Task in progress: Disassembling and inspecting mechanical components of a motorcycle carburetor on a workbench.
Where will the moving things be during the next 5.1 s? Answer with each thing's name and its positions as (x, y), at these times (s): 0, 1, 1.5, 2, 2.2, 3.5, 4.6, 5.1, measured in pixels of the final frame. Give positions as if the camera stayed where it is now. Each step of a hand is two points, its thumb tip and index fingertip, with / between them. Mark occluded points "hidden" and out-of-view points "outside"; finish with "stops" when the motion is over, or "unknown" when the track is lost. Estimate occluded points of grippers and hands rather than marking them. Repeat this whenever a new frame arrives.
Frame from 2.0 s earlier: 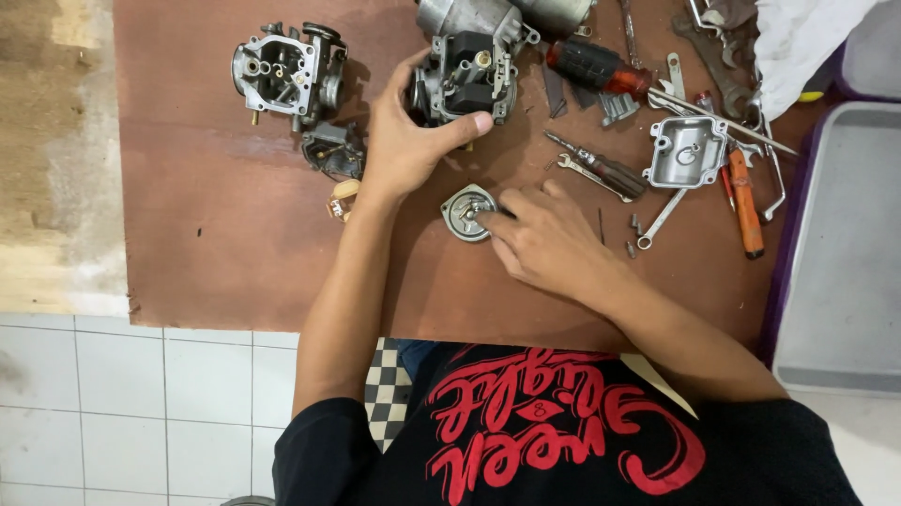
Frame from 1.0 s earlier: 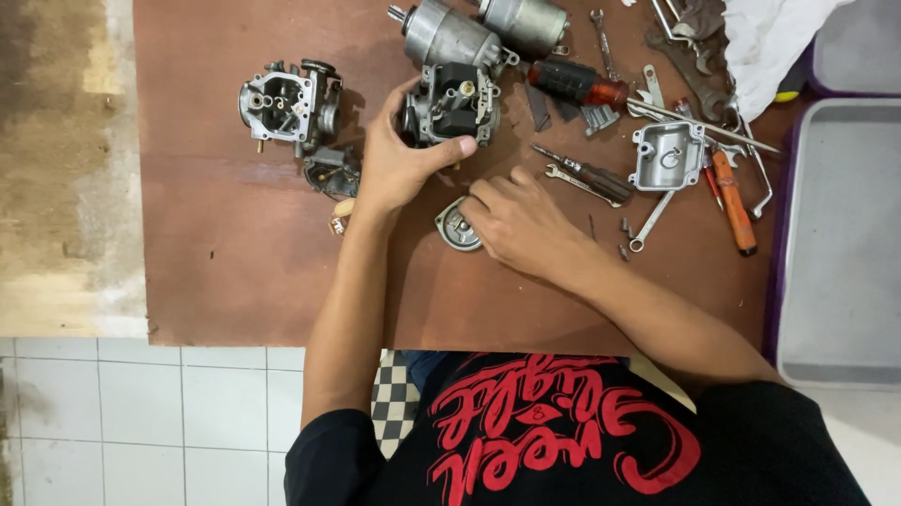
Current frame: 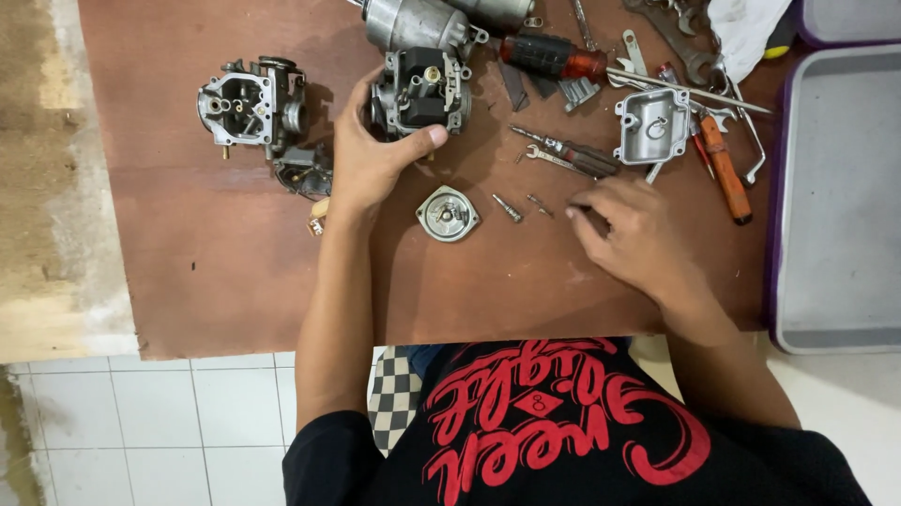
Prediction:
carburetor body with black floats: (421, 91) (421, 95) (421, 94) (420, 98) (427, 102) (469, 139) (479, 140) (478, 134)
silver float bowl: (653, 126) (653, 126) (653, 126) (653, 126) (653, 126) (653, 126) (683, 125) (620, 131)
left hand: (439, 138)/(396, 69) (440, 139)/(397, 74) (439, 138)/(397, 71) (438, 141)/(397, 75) (448, 151)/(411, 77) (483, 200)/(465, 88) stops
right hand: (578, 208)/(575, 204) (571, 220)/(570, 215) (569, 221)/(568, 215) (567, 220)/(567, 216) (553, 209)/(554, 202) (500, 184)/(526, 115) (732, 119)/(740, 103) (662, 139)/(632, 98)

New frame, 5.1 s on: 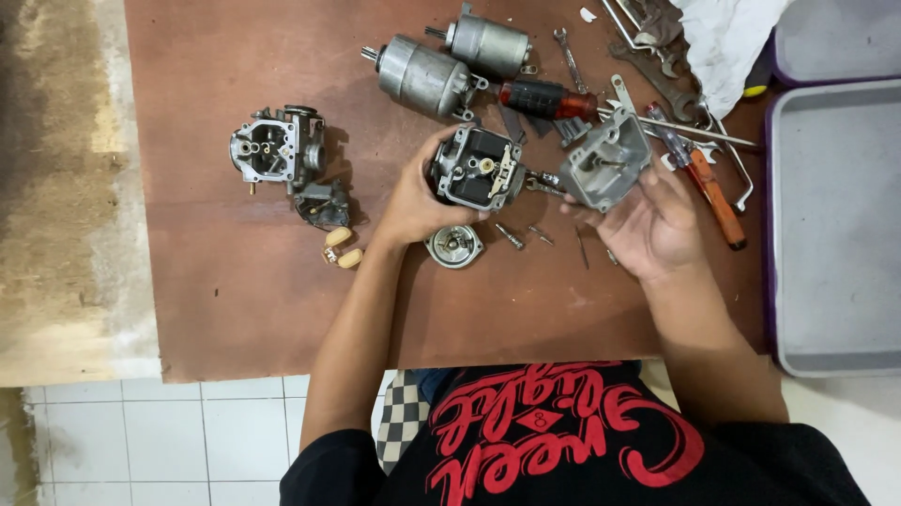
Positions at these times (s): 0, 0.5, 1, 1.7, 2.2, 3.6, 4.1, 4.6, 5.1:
carburetor body with black floats: (479, 167) (476, 169) (476, 168) (479, 167) (480, 165) (450, 165) (474, 162) stops
silver float bowl: (607, 162) (606, 167) (600, 174) (571, 163) (583, 154) (499, 163) (571, 153) (556, 201) (537, 218)
right hand: (644, 167)/(615, 132) (635, 202)/(620, 148) (644, 175)/(615, 139) (607, 172)/(612, 141) (595, 186)/(595, 109) (478, 209)/(503, 146) (550, 178)/(563, 120) (535, 229)/(529, 181) (529, 249)/(497, 193)

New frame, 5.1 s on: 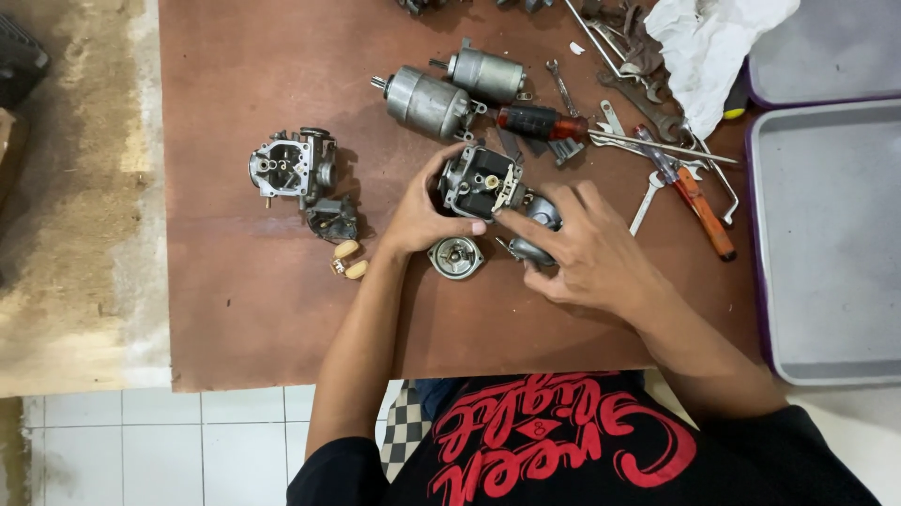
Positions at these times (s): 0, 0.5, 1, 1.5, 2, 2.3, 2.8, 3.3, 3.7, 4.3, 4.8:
carburetor body with black floats: (481, 183) (480, 181) (477, 181) (453, 183) (451, 182) (452, 183) (451, 182) (469, 194) (465, 200) (470, 197) (483, 194)
silver float bowl: (535, 231) (541, 228) (538, 177) (493, 180) (487, 181) (486, 180) (483, 178) (500, 172) (496, 177) (500, 169) (512, 160)
left hand: (485, 235)/(472, 145) (483, 234)/(470, 147) (485, 235)/(470, 146) (486, 236)/(471, 146) (484, 235)/(471, 147) (484, 237)/(469, 147) (484, 237)/(467, 148) (500, 239)/(467, 144) (505, 237)/(468, 145) (506, 234)/(468, 140) (508, 229)/(467, 144)
right hand: (529, 261)/(497, 206) (533, 258)/(507, 208) (518, 215)/(540, 162) (480, 219)/(487, 167) (473, 217)/(482, 173) (478, 214)/(481, 172) (482, 210)/(468, 166) (503, 208)/(504, 161) (507, 216)/(500, 175) (501, 216)/(506, 167) (504, 211)/(519, 152)

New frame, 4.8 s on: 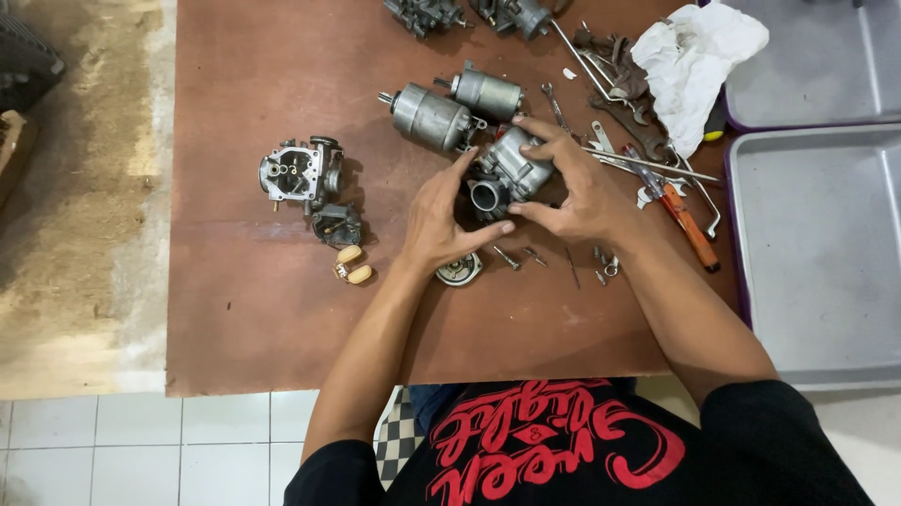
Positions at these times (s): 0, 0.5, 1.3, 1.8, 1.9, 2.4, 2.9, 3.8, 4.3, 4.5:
carburetor body with black floats: (490, 194) (497, 194) (499, 192) (498, 193) (495, 194) (480, 201) (478, 205) (479, 211) stops
silver float bowl: (518, 162) (522, 163) (527, 158) (528, 163) (527, 165) (514, 174) (513, 180) (512, 193) stops
left hand: (511, 230)/(476, 148) (501, 206)/(467, 148) (489, 183)/(488, 161) (504, 194)/(486, 142) (501, 194)/(493, 147) (520, 237)/(481, 145) (514, 230)/(489, 157) (508, 236)/(492, 166) stops
right hand: (510, 210)/(525, 154) (515, 205)/(528, 151) (516, 200)/(528, 155) (517, 208)/(529, 157) (519, 210)/(529, 160) (516, 214)/(520, 173) (529, 212)/(524, 186) (519, 233)/(518, 157) (521, 230)/(512, 163) (524, 229)/(511, 162)

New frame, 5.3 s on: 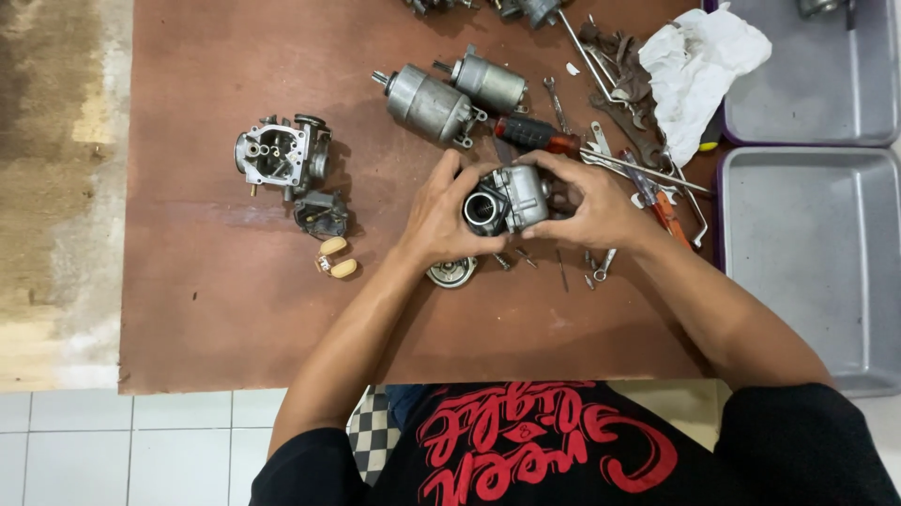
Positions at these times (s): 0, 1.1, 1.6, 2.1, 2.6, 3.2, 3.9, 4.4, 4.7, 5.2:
carburetor body with black floats: (487, 207) (488, 207) (486, 205) (488, 205) (480, 199) (452, 205) (437, 201) stops
silver float bowl: (524, 197) (524, 199) (523, 198) (523, 198) (515, 190) (474, 164) (463, 151) (457, 136) stops
left hand: (506, 237)/(497, 167) (505, 242)/(501, 169) (508, 242)/(503, 162) (506, 241)/(500, 165) (509, 233)/(503, 162) (446, 179)/(459, 165) (384, 155)/(441, 165) (372, 149)/(440, 163) stops
right hand: (523, 241)/(525, 165) (522, 237)/(516, 170) (524, 235)/(516, 168) (524, 234)/(518, 167) (520, 230)/(514, 160) (481, 140)/(466, 111) (491, 145)/(469, 123) (457, 138)/(453, 112) (452, 136)/(451, 109) (461, 143)/(453, 107)

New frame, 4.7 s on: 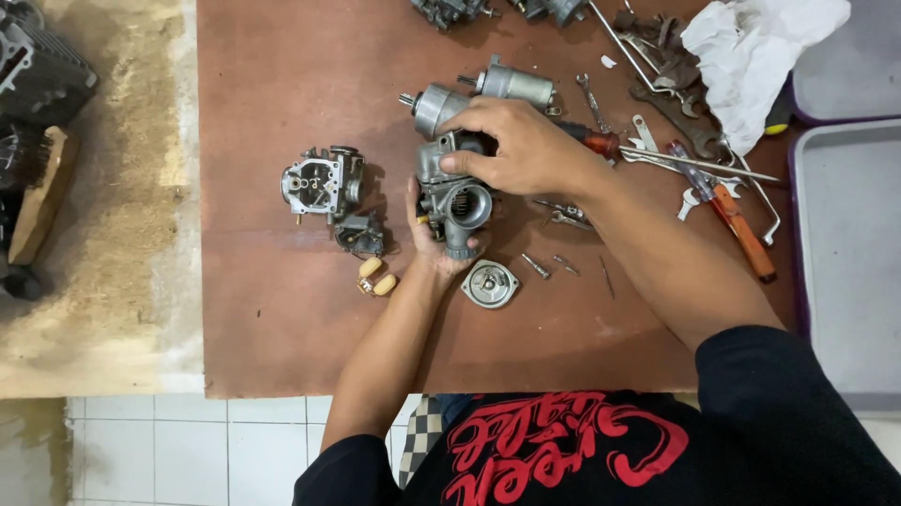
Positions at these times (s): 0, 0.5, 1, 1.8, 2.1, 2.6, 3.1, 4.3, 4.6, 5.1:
silver float bowl: (448, 159) (452, 160) (453, 157) (468, 165) (474, 165) (449, 164) stops
left hand: (402, 175)/(466, 185) (399, 178)/(465, 186) (390, 179)/(460, 184) (393, 182)/(463, 180) (395, 178)/(465, 177) (396, 171)/(468, 171) (396, 171)/(463, 173) (405, 178)/(472, 160) (404, 179)/(471, 165) (403, 180)/(470, 168)
right hand: (439, 165)/(444, 138) (446, 171)/(444, 136) (483, 149)/(449, 129) (487, 189)/(467, 133) (496, 185)/(479, 134) (599, 216)/(603, 209) (596, 281)/(620, 274) (688, 181)/(708, 173) (709, 185)/(721, 177) (705, 204)/(726, 190)

